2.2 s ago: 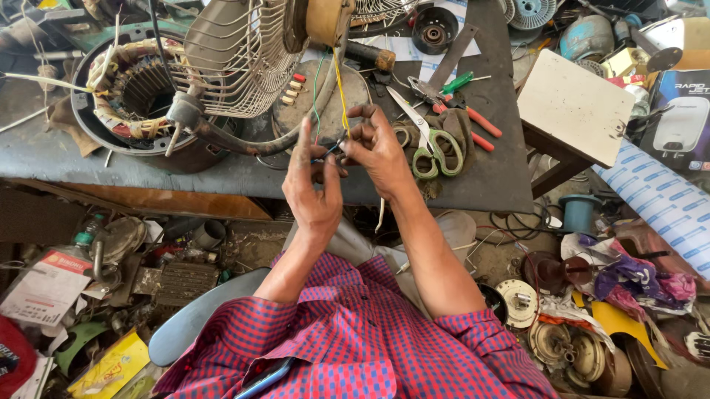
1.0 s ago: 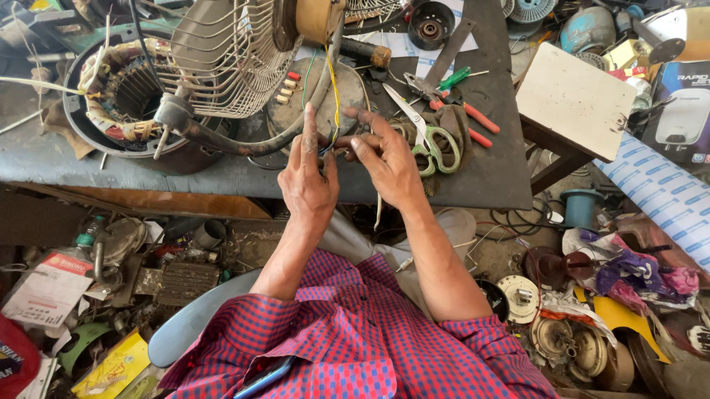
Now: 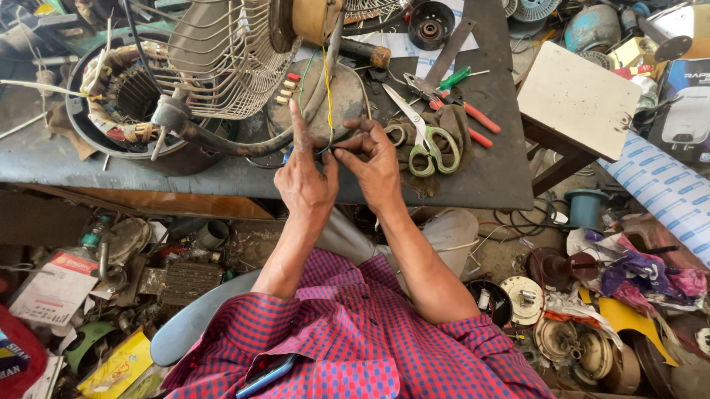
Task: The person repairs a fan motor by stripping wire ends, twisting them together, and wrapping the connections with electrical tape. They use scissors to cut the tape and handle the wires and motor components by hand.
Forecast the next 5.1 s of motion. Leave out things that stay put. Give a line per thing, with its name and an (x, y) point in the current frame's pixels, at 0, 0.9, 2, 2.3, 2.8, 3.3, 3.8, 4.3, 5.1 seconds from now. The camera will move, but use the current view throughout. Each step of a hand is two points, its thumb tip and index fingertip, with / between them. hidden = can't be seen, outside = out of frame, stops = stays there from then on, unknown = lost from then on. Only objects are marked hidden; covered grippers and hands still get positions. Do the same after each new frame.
left hand: (328, 155)/(286, 109) (327, 159)/(289, 123) (328, 159)/(281, 126) (333, 160)/(303, 131) (324, 153)/(304, 123) (327, 154)/(295, 116) (330, 159)/(294, 114) (332, 160)/(295, 115) (336, 158)/(314, 135)
right hand: (336, 152)/(347, 123) (347, 156)/(356, 141) (339, 151)/(350, 123) (336, 141)/(349, 127) (356, 149)/(359, 125) (337, 150)/(342, 115) (336, 150)/(344, 120) (341, 153)/(355, 124) (349, 148)/(349, 132)

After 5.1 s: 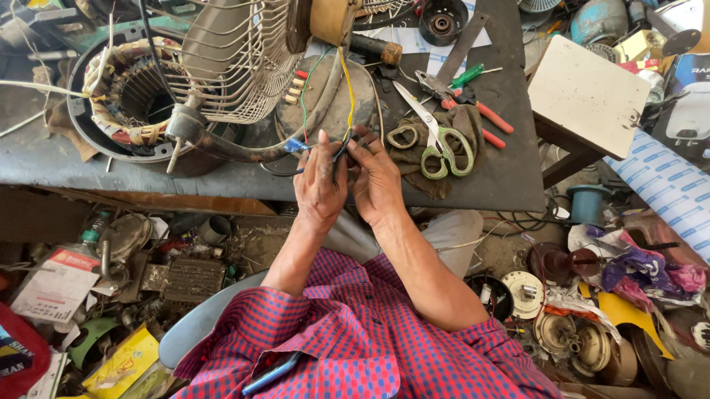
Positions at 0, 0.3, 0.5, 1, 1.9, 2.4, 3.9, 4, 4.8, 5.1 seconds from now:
left hand: (342, 154)/(320, 131) (339, 154)/(296, 124) (340, 154)/(296, 121) (337, 154)/(310, 125) (339, 146)/(309, 115) (342, 149)/(306, 112) (346, 152)/(313, 124) (345, 150)/(305, 122) (337, 151)/(313, 128) (340, 147)/(314, 124)
right hand: (355, 144)/(354, 127) (364, 146)/(367, 124) (354, 147)/(359, 122) (348, 143)/(359, 120) (364, 148)/(374, 116) (347, 145)/(357, 115) (371, 142)/(365, 130) (367, 146)/(368, 129) (347, 138)/(360, 120) (353, 135)/(364, 118)

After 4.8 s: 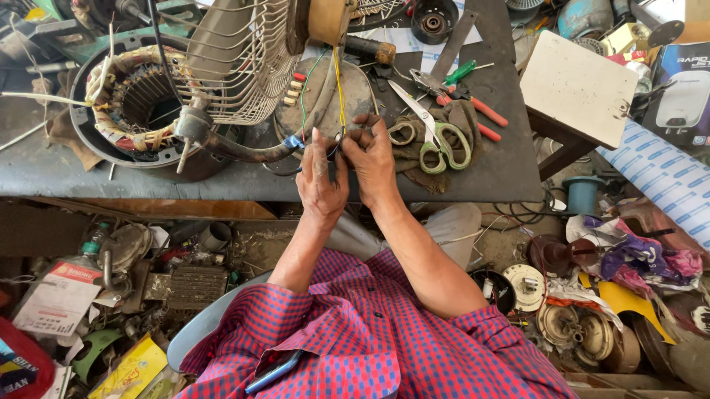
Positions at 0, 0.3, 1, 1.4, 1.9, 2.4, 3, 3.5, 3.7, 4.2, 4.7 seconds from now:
blue electrical tape: (294, 142) (292, 141) (286, 140) (284, 140) (290, 140) (290, 139) (299, 145) (307, 150) (307, 150) (307, 150) (312, 152)
bunch of coloured fan wires: (338, 122) (339, 121) (334, 125) (336, 123) (334, 124) (335, 125) (334, 128) (340, 129) (345, 128) (346, 130) (351, 132)
left hand: (336, 151)/(312, 129) (338, 148)/(312, 125) (335, 149)/(303, 110) (334, 151)/(301, 113) (338, 153)/(309, 125) (335, 153)/(303, 122) (335, 171)/(316, 142) (333, 194)/(338, 172) (326, 205)/(334, 183) (306, 217)/(312, 198) (313, 189)/(295, 168)

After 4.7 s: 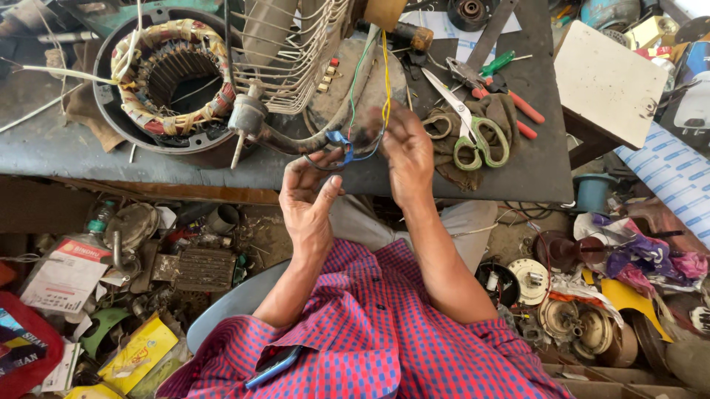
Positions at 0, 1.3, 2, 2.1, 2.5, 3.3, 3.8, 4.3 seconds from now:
green-handled scissors: (466, 117) (466, 117) (468, 110) (467, 109) (487, 173) (397, 161) (465, 169) (474, 121)
blue electrical tape: (337, 140) (348, 175) (355, 184) (356, 185) (357, 183) (360, 184) hidden hidden
left hand: (338, 179)/(319, 156) (350, 183)/(362, 180) (352, 182)/(365, 192) (354, 181)/(363, 194) (353, 185)/(368, 194) (354, 184)/(367, 198) (316, 212)/(310, 217) (331, 192)/(319, 193)
right hand: (385, 134)/(389, 103) (421, 160)/(419, 157) (479, 138)/(482, 108) (484, 139)/(478, 110) (508, 210)/(487, 157) (434, 181)/(401, 151) (498, 203)/(468, 159) (486, 144)/(481, 116)

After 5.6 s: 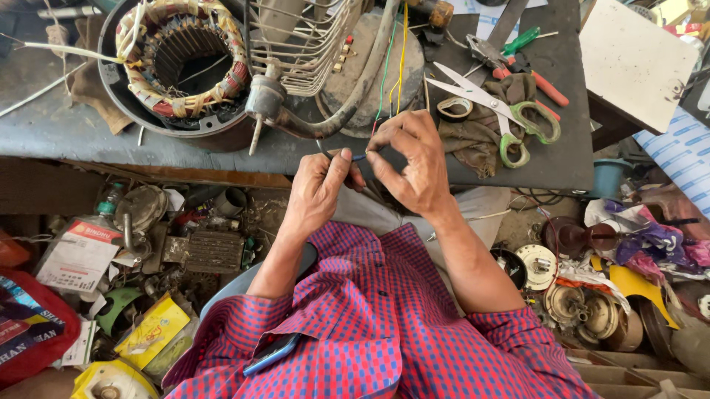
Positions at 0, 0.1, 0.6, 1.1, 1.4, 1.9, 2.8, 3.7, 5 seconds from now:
black tape roll: (455, 109) (455, 109) (455, 109) (455, 109) (455, 109) (455, 109) (465, 131) (404, 197) (399, 199)
left hand: (347, 149)/(357, 181) (347, 152)/(359, 184) (348, 154)/(358, 194) (349, 154)/(357, 192) (347, 154)/(356, 194) (346, 152)/(356, 198) (383, 212)/(387, 213) (408, 228)/(396, 163) (406, 223)/(399, 162)
right hand: (371, 156)/(375, 148) (375, 150)/(379, 142) (368, 166)/(371, 159) (366, 159)/(371, 151) (378, 163)/(378, 147) (371, 161)/(367, 155) (447, 146)/(461, 136) (411, 218)/(415, 183) (408, 208)/(409, 197)

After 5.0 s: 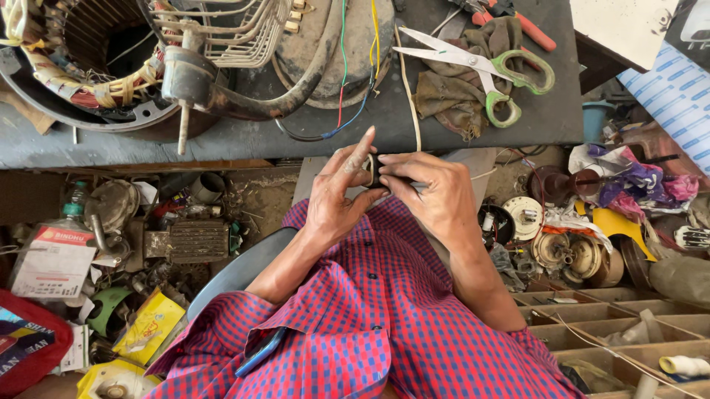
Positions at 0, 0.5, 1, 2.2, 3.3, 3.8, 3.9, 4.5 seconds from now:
black tape roll: (373, 171) (376, 174) (376, 175) (376, 182) (371, 179) (371, 182) (371, 184) (372, 191)
left hand: (386, 195)/(371, 129) (388, 196)/(374, 127) (392, 200)/(376, 129) (389, 209)/(379, 129) (386, 205)/(375, 128) (388, 206)/(373, 129) (387, 207)/(373, 129) (387, 212)/(374, 137)
right hand: (386, 178)/(385, 167) (389, 183)/(388, 165) (393, 185)/(397, 175) (393, 183)/(394, 174) (386, 182)/(388, 174) (384, 185)/(387, 176) (386, 185)/(387, 177) (387, 194)/(392, 185)

